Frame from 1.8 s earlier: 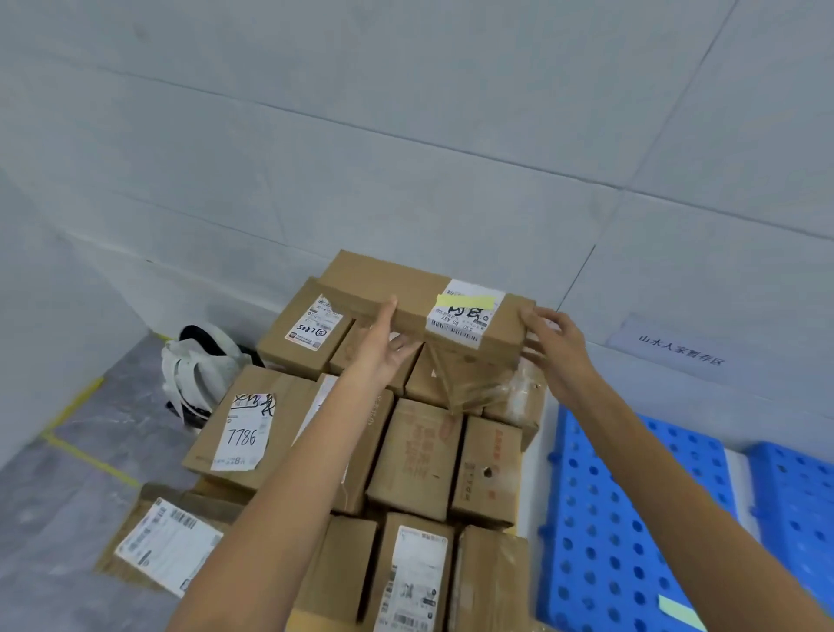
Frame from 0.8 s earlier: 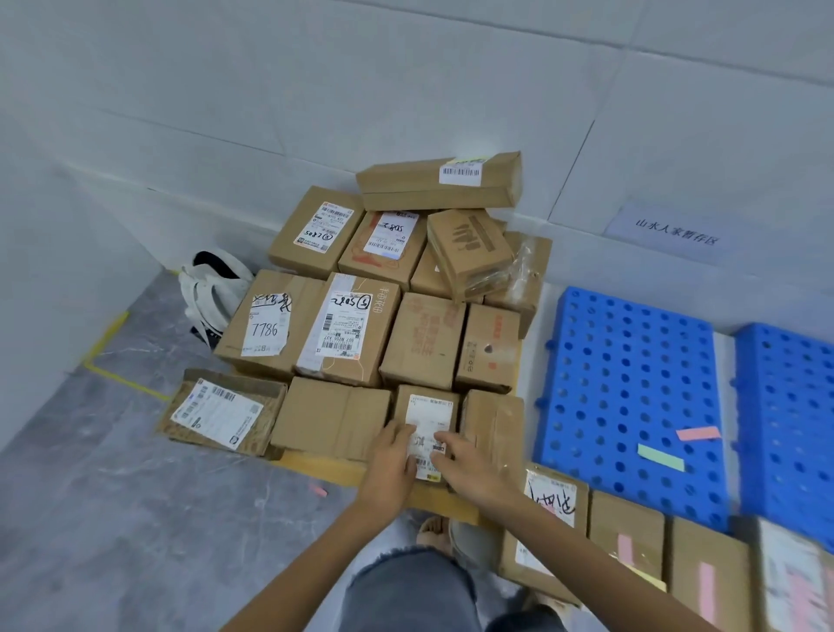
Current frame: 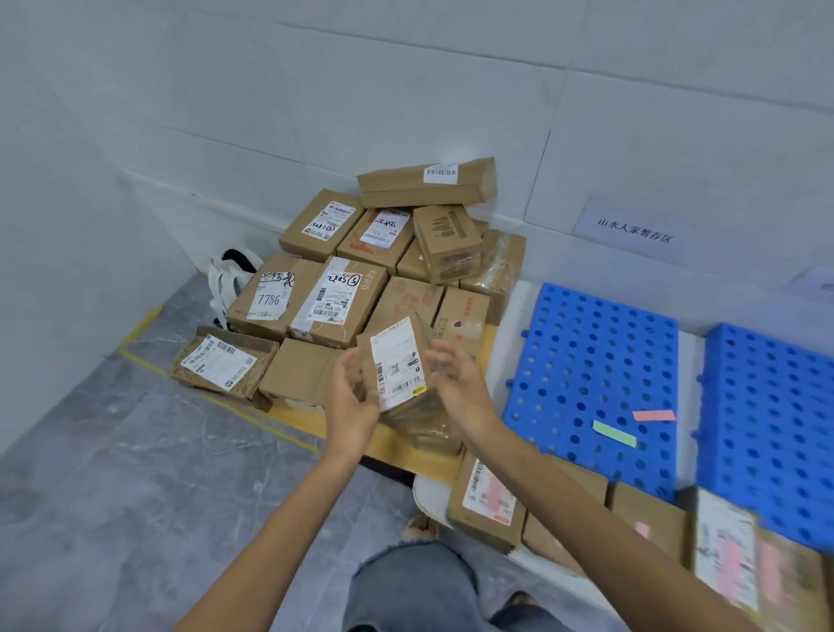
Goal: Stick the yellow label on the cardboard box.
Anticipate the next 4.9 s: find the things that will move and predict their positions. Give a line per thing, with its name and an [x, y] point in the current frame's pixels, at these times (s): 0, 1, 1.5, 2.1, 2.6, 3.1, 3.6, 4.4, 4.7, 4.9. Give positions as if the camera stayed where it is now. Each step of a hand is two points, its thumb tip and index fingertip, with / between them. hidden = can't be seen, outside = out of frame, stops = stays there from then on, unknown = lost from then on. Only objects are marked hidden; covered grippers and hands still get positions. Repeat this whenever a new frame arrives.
small cardboard box with white shipping label: [397, 365] [725, 453] [790, 492] [790, 507] [685, 556] [711, 571] [742, 611] stops
strip of yellow labels with backing: hidden [629, 572] [629, 572] [629, 572] [597, 547] [641, 517] outside outside outside outside
left hand: [377, 387]/[362, 351] [672, 455]/[642, 423] [769, 522]/[704, 462] [732, 493]/[710, 480] [572, 549]/[577, 521] [601, 502]/[614, 507] outside/[831, 564] outside [824, 596]/[833, 600] [832, 611]/outside
right hand: [428, 370]/[428, 340] [806, 502]/[822, 468] outside/[815, 468] [824, 503]/[818, 479] [716, 524]/[713, 510] [745, 528]/[734, 506] outside outside outside outside

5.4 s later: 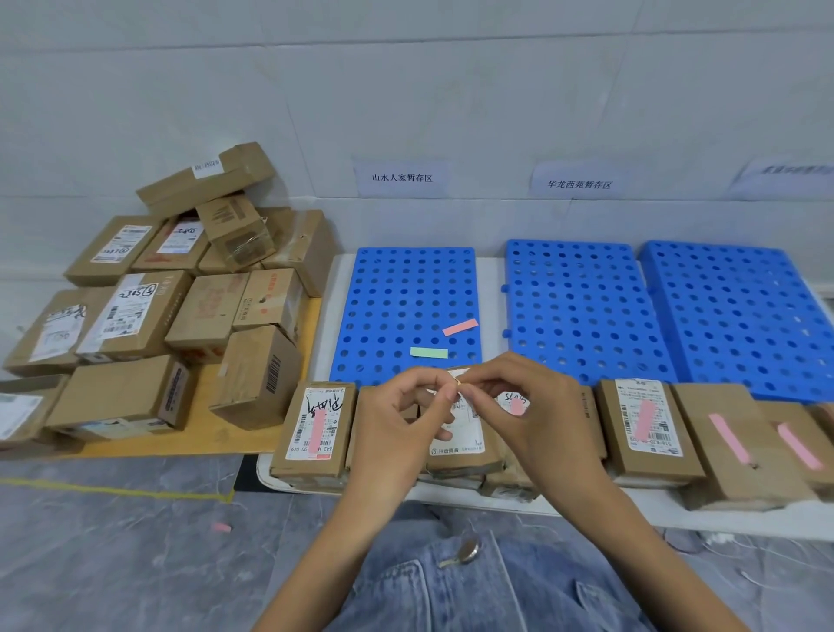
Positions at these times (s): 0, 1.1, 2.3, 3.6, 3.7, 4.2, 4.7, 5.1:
strip of yellow labels with backing: [459, 383] [446, 395] [454, 408] [451, 410] [453, 416] [457, 410] stops
left hand: [453, 384]/[458, 387] [443, 393]/[452, 395] [443, 407]/[444, 409] [444, 411]/[448, 417] [442, 418]/[443, 422] [444, 404]/[452, 408] stops
right hand: [459, 391]/[458, 386] [447, 396]/[447, 393] [452, 401]/[452, 400] [451, 407]/[453, 405] [450, 410]/[454, 407] [457, 404]/[456, 397] [460, 408]/[461, 408] [461, 410]/[458, 414]

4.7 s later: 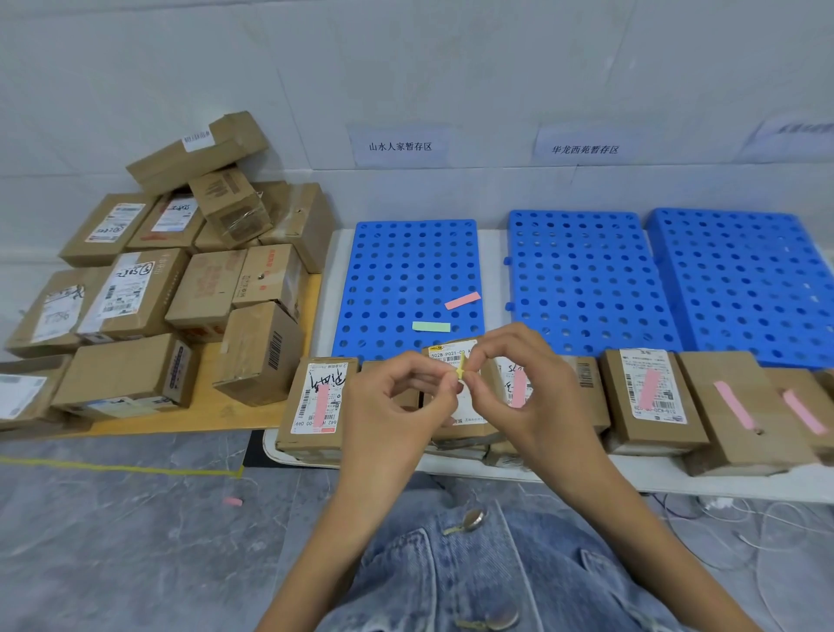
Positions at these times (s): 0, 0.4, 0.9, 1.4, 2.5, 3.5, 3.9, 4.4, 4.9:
strip of yellow labels with backing: [460, 371] [459, 373] [454, 384] [444, 380] [439, 365] [448, 359] [454, 367] [458, 361] [456, 360]
left hand: [456, 377]/[462, 377] [449, 375]/[457, 379] [454, 384]/[452, 385] [440, 383]/[443, 382] [445, 379]/[448, 375] [450, 370]/[454, 370] [457, 377]/[465, 372] [457, 373]/[469, 371] [449, 367]/[458, 367]
right hand: [464, 375]/[465, 375] [465, 377]/[462, 381] [450, 383]/[456, 379] [444, 386]/[445, 379] [446, 377]/[448, 371] [460, 369]/[462, 366] [465, 367]/[463, 365] [465, 364]/[468, 360] [471, 360]/[473, 366]

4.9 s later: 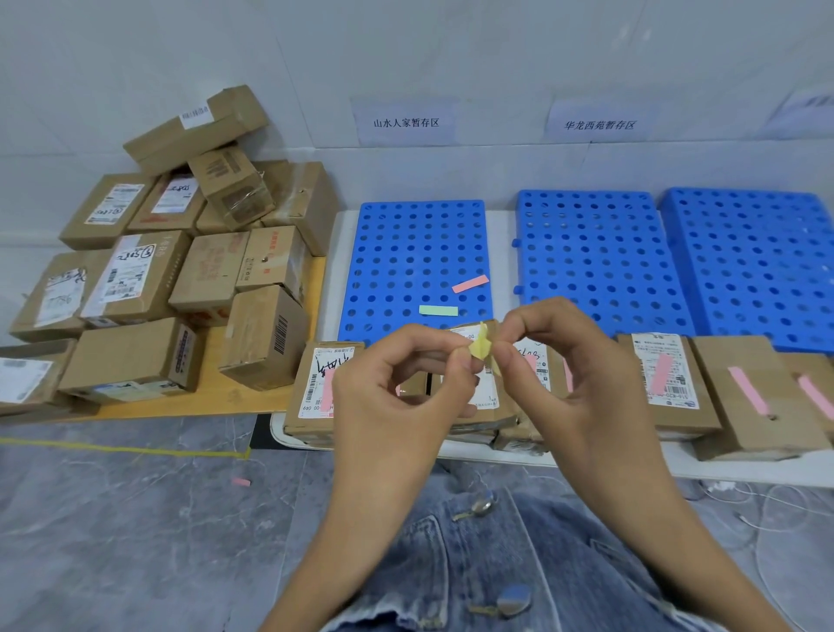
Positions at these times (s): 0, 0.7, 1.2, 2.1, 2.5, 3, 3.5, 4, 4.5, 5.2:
small cardboard box with white shipping label: [478, 386] [478, 386] [478, 386] [478, 386] [478, 386] [445, 335] [216, 193] [104, 259] [171, 326] [200, 346]
strip of yellow labels with backing: [480, 347] [472, 344] [450, 352] [410, 393] [409, 392] [388, 385] stops
single yellow label: hidden hidden [472, 340] [472, 372] [468, 379] [459, 359] [284, 240] [145, 280] [178, 334] hidden
left hand: [468, 353]/[478, 354] [462, 350]/[468, 354] [417, 349]/[420, 358] [384, 390]/[392, 394] [419, 369]/[415, 362] [439, 358]/[444, 349] [263, 260]/[280, 256] [126, 289]/[129, 280] [148, 320]/[151, 312] [65, 360]/[72, 339]
right hand: [492, 346]/[494, 352] [456, 351]/[469, 342] [486, 335]/[486, 337] [487, 394]/[477, 392] [461, 394]/[458, 374] [457, 372]/[450, 330] [276, 258]/[276, 264] [170, 283]/[158, 252] [202, 340]/[201, 311] [149, 325]/[139, 319]

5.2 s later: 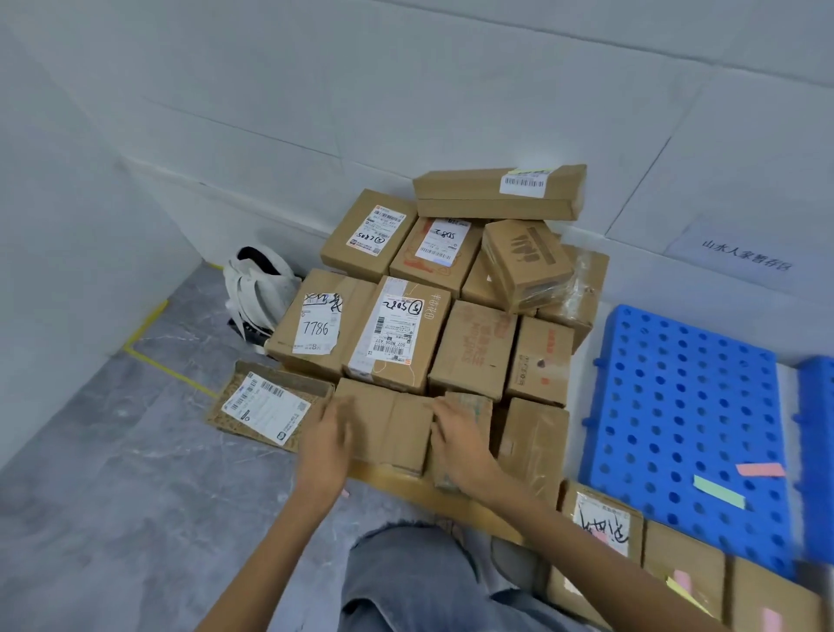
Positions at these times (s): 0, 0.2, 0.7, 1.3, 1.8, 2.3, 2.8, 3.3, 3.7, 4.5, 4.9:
cardboard box with white and purple label: [382, 426] [373, 427] [370, 435] [598, 482] [803, 618] outside outside outside outside stops
strip of yellow labels with backing: [688, 597] [688, 597] [688, 597] [688, 597] [688, 597] [688, 597] [706, 622] [699, 580] outside outside outside
left hand: [343, 429]/[349, 402] [342, 456]/[346, 444] [364, 480]/[343, 455] [659, 547]/[606, 483] outside/[754, 565] outside/[791, 605] [679, 627]/[685, 601] [667, 574]/[686, 579] outside outside outside
right hand: [442, 429]/[424, 410] [420, 417]/[409, 404] [407, 421]/[403, 418] [728, 514]/[678, 476] outside outside outside outside outside outside outside

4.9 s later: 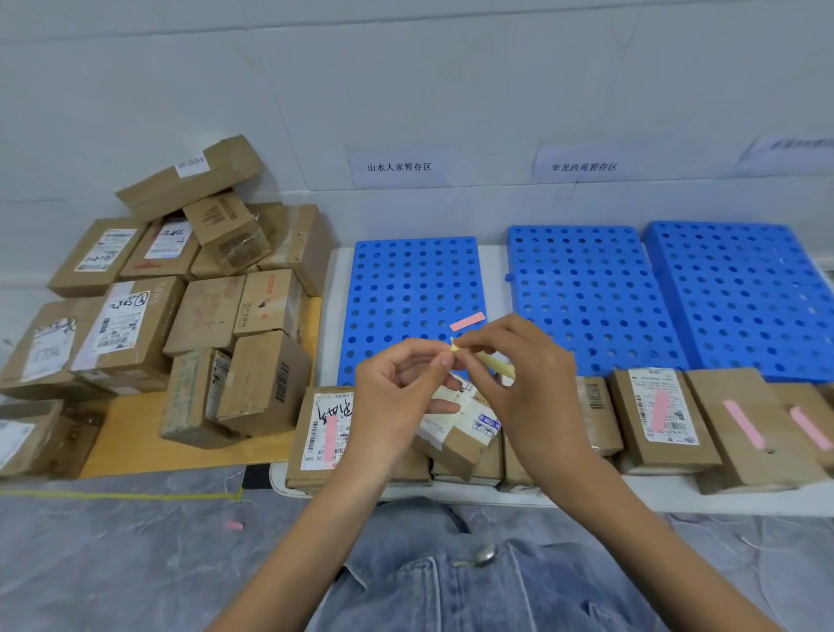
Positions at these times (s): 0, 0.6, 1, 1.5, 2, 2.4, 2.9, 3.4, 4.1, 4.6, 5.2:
strip of yellow labels with backing: [482, 358] [460, 360] [457, 366] [455, 384] [459, 404] [466, 422] [465, 426] [459, 435] [436, 441] [434, 456] [434, 462]
left hand: [449, 356]/[454, 354] [452, 360]/[454, 362] [451, 363]/[453, 366] [448, 375]/[453, 381] [453, 397]/[462, 401] [459, 398]/[469, 400] [462, 405]/[468, 411] [457, 398]/[462, 400] [449, 395]/[443, 393] [453, 408]/[449, 408] [449, 410]/[444, 404]
right hand: [462, 352]/[459, 347] [464, 360]/[460, 357] [465, 363]/[459, 359] [463, 376]/[454, 370] [464, 393]/[459, 399] [472, 394]/[466, 403] [469, 400]/[464, 408] [462, 394]/[462, 401] [472, 385]/[462, 389] [461, 401]/[463, 411] [469, 397]/[459, 411]

